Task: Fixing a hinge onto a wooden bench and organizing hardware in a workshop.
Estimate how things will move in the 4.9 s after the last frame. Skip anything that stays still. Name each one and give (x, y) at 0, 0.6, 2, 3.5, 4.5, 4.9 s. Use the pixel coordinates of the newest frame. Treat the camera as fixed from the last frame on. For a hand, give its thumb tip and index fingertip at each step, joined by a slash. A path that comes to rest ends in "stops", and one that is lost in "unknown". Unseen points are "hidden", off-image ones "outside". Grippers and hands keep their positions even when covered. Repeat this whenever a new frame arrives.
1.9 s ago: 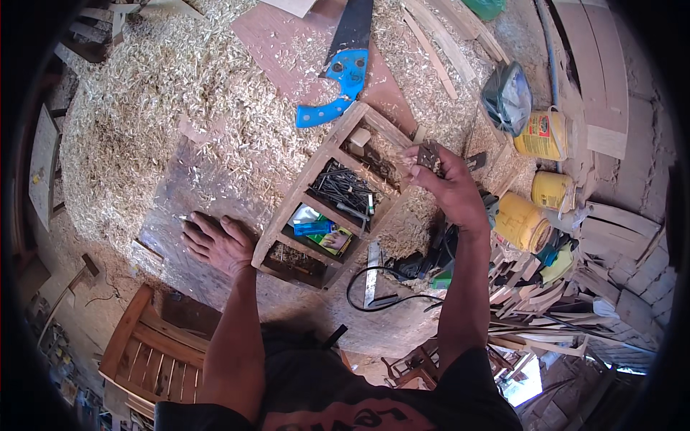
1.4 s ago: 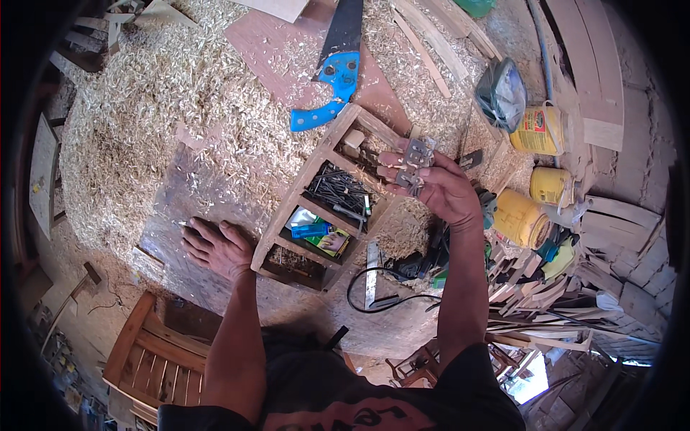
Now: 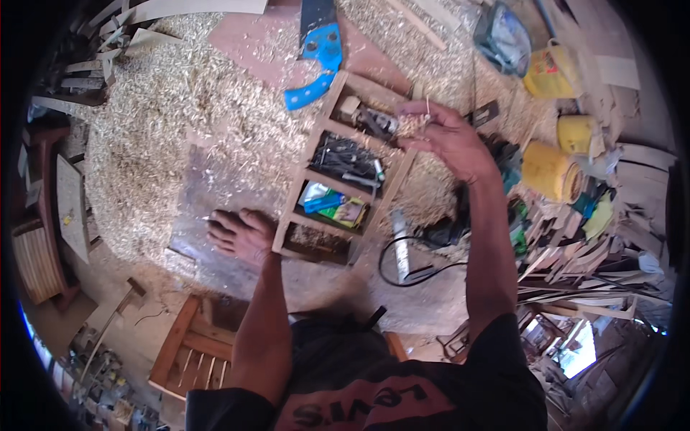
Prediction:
handful of small nails: (317, 239) (317, 239) (317, 239) (317, 239) (313, 225) (297, 223)
right hand: (419, 128)/(401, 110) (393, 122)/(401, 100) (351, 312)/(361, 298) (343, 243)/(345, 234) (299, 222)/(339, 209) (284, 225)/(316, 216)

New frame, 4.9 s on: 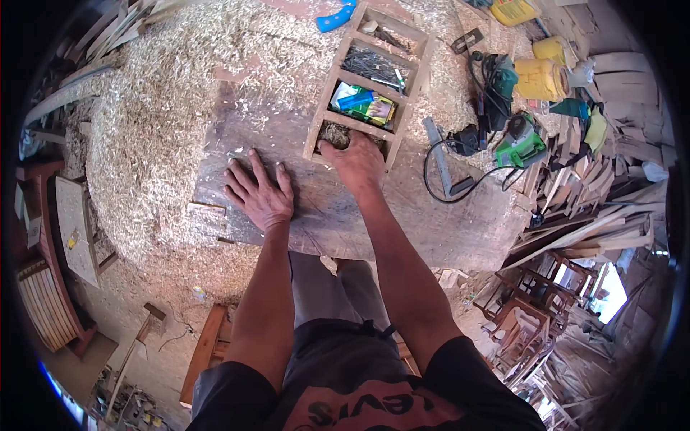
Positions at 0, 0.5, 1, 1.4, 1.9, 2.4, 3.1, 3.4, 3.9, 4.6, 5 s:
long yellow pencil: hidden hidden hidden (323, 158) (345, 168) (391, 177) (391, 206) (389, 220) (389, 217) (390, 208) (392, 214)
handful of small nails: (339, 137) (331, 135) (333, 137) (333, 137) hidden hidden (409, 187) (402, 189) (402, 189) (403, 194) (406, 197)
right hand: (323, 145)/(352, 139) (316, 142)/(341, 141) (325, 147)/(347, 143) (326, 147)/(347, 136) (350, 151)/(365, 148) (394, 156)/(398, 158) (403, 197)/(414, 182) (396, 223)/(408, 207) (388, 219)/(411, 201) (384, 212)/(413, 190) (388, 223)/(414, 202)

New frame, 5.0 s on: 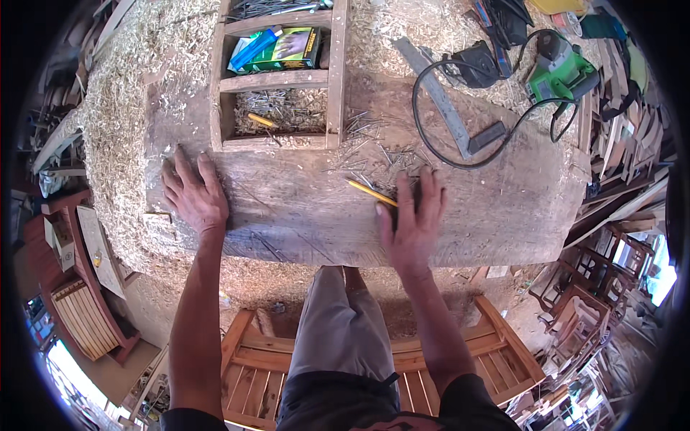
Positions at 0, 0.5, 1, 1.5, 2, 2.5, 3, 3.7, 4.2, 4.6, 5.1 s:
long yellow pencil: (373, 193) (344, 196) (352, 205) (354, 195) (408, 136) (411, 127) stops
short yellow pencil: (262, 121) (262, 121) (262, 121) (262, 121) (262, 121) (262, 121) (262, 121) (275, 121) outside stops
handful of small nails: (379, 162) (370, 150) (371, 159) stops
right hand: (376, 206)/(408, 170) (343, 200)/(367, 160) (364, 212)/(414, 171) (378, 208)/(384, 201) (420, 163)/(427, 155) (368, 202)/(377, 182) (386, 222)/(393, 215) (282, 122)/(295, 122) outside/(311, 10) (278, 116)/(312, 112) (242, 127)/(282, 113)

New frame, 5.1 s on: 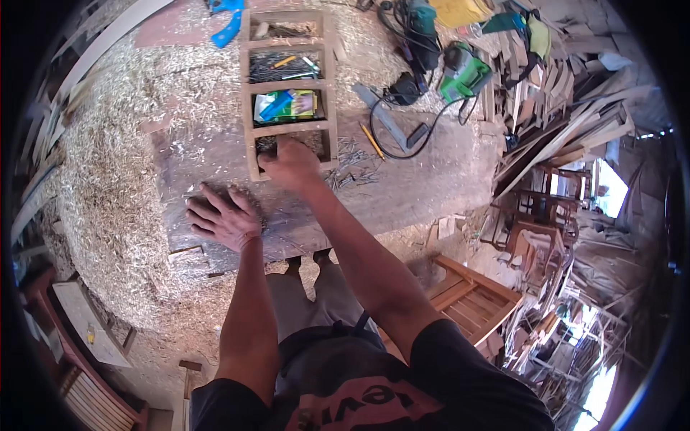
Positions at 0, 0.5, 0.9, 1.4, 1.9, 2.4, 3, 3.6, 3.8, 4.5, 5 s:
left hand: (233, 189)/(202, 183) (230, 190)/(198, 185) (229, 190)/(197, 186) (228, 190)/(196, 185) (226, 190)/(193, 187) (219, 190)/(189, 187) (225, 189)/(194, 184) (223, 187)/(192, 183) (231, 195)/(196, 188) (374, 180)/(352, 145) (360, 155)/(351, 130)
right hand: (259, 160)/(281, 145) (246, 175)/(267, 153) (250, 173)/(265, 154) (245, 172)/(259, 155) (236, 172)/(256, 160) (304, 160)/(314, 145) (361, 162)/(364, 157) (423, 174)/(425, 172) (422, 191)/(425, 187) (382, 192)/(388, 181) (375, 158)/(382, 156)

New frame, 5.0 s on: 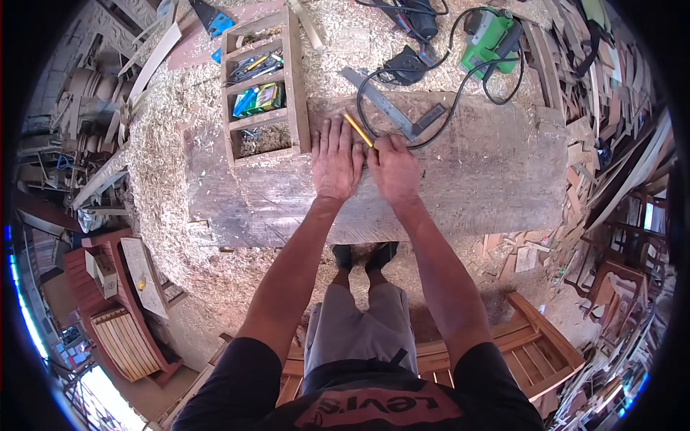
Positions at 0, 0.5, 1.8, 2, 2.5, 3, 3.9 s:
long yellow pencil: (359, 130) (401, 104) stops
handful of small nails: (338, 155) (338, 155) (351, 183) (364, 187) (337, 177) (306, 164) (245, 140)
left hand: (357, 146)/(342, 119) (372, 195)/(320, 162) (366, 180)/(324, 151) (365, 181)/(347, 151) (334, 173)/(342, 157) (324, 166)/(332, 160) (301, 207)/(289, 183)
right hand: (373, 148)/(383, 147) (389, 167)/(396, 151) (379, 205)/(391, 179) (372, 195)/(382, 170) (340, 183)/(344, 167) (339, 171)/(332, 162) (313, 191)/(348, 161)

